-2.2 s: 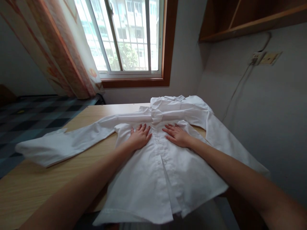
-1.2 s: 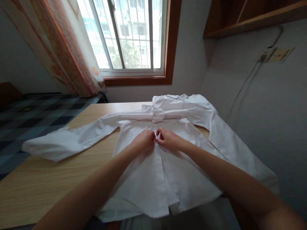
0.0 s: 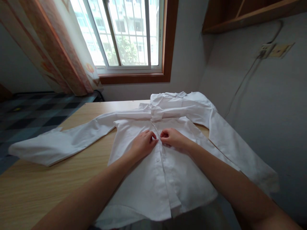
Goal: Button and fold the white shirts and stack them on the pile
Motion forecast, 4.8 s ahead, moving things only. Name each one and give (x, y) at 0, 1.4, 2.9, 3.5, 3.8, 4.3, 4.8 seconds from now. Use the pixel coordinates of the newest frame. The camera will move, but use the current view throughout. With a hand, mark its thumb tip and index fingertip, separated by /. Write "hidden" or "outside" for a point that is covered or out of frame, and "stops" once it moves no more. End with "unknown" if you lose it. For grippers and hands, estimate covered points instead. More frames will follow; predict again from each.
right hand: (162, 141)/(162, 141) (159, 141)/(159, 140) (155, 140)/(158, 140) (156, 141)/(157, 140) (156, 140)/(157, 141) (156, 141)/(157, 141) (157, 136)/(159, 141)

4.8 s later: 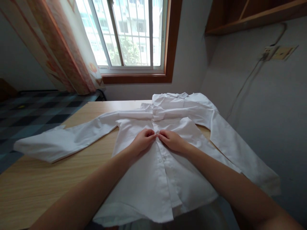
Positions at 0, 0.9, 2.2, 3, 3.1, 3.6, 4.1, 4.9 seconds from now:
left hand: (159, 135)/(153, 140) (157, 135)/(154, 140) (156, 139)/(159, 136) (158, 140)/(157, 141) (157, 140)/(157, 142) (159, 140)/(153, 144) (160, 140)/(153, 145) (157, 136)/(155, 141)
right hand: (158, 135)/(160, 140) (159, 132)/(161, 138) (158, 139)/(163, 139) (164, 138)/(162, 140) (164, 138)/(162, 140) (162, 140)/(160, 141) (159, 140)/(160, 140) (158, 139)/(158, 139)

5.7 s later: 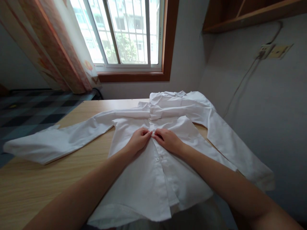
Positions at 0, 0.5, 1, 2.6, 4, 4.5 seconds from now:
white long-sleeved button shirt: (153, 135) (154, 135) (153, 135) (155, 136) (156, 135) (153, 128)
right hand: (154, 136)/(156, 139) (154, 137)/(156, 139) (155, 139)/(156, 141) (155, 132)/(154, 136) (165, 158)/(161, 145) (160, 140)/(156, 133)

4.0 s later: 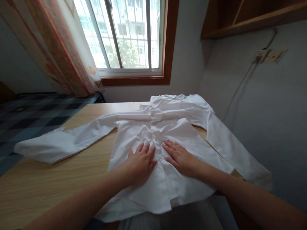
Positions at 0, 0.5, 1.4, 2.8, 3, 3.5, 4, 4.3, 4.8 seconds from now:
white long-sleeved button shirt: (157, 137) (154, 130) stops
left hand: (155, 159)/(155, 148) (152, 145)/(152, 135) (152, 139)/(155, 140) (155, 141)/(155, 141) (155, 141)/(154, 142) stops
right hand: (166, 159)/(162, 146) (160, 141)/(157, 134) (158, 139)/(160, 138) (162, 142)/(159, 139) (161, 141)/(161, 142) (158, 139)/(157, 140) (158, 139)/(156, 140) (158, 139)/(157, 142) (154, 141)/(157, 140)

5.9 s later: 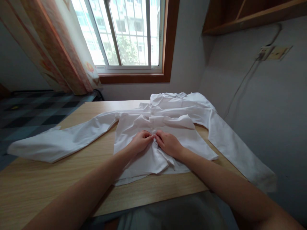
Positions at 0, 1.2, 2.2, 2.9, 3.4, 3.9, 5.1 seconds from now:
white long-sleeved button shirt: (153, 127) (153, 128) (154, 132) (154, 136) (156, 143) (158, 152) (164, 176)
left hand: (155, 136)/(153, 140) (156, 138)/(153, 142) (118, 185)/(113, 182) (92, 190)/(85, 192) unknown
right hand: (155, 137)/(156, 140) (156, 135)/(159, 142) (204, 146)/(201, 142) (224, 149)/(233, 160) unknown

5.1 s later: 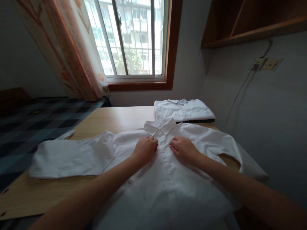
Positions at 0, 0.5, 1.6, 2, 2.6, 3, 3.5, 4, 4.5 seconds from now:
left hand: (156, 146)/(155, 149) (160, 134)/(158, 132) (146, 127)/(145, 129) (147, 129)/(146, 131) (149, 117)/(146, 118) (150, 125)/(150, 123) (160, 131)/(159, 135) stops
right hand: (170, 146)/(170, 147) (163, 142)/(163, 139) (175, 128)/(177, 132) (173, 125)/(174, 127) (173, 118)/(175, 117) (171, 124)/(170, 119) (168, 134)/(165, 134) stops

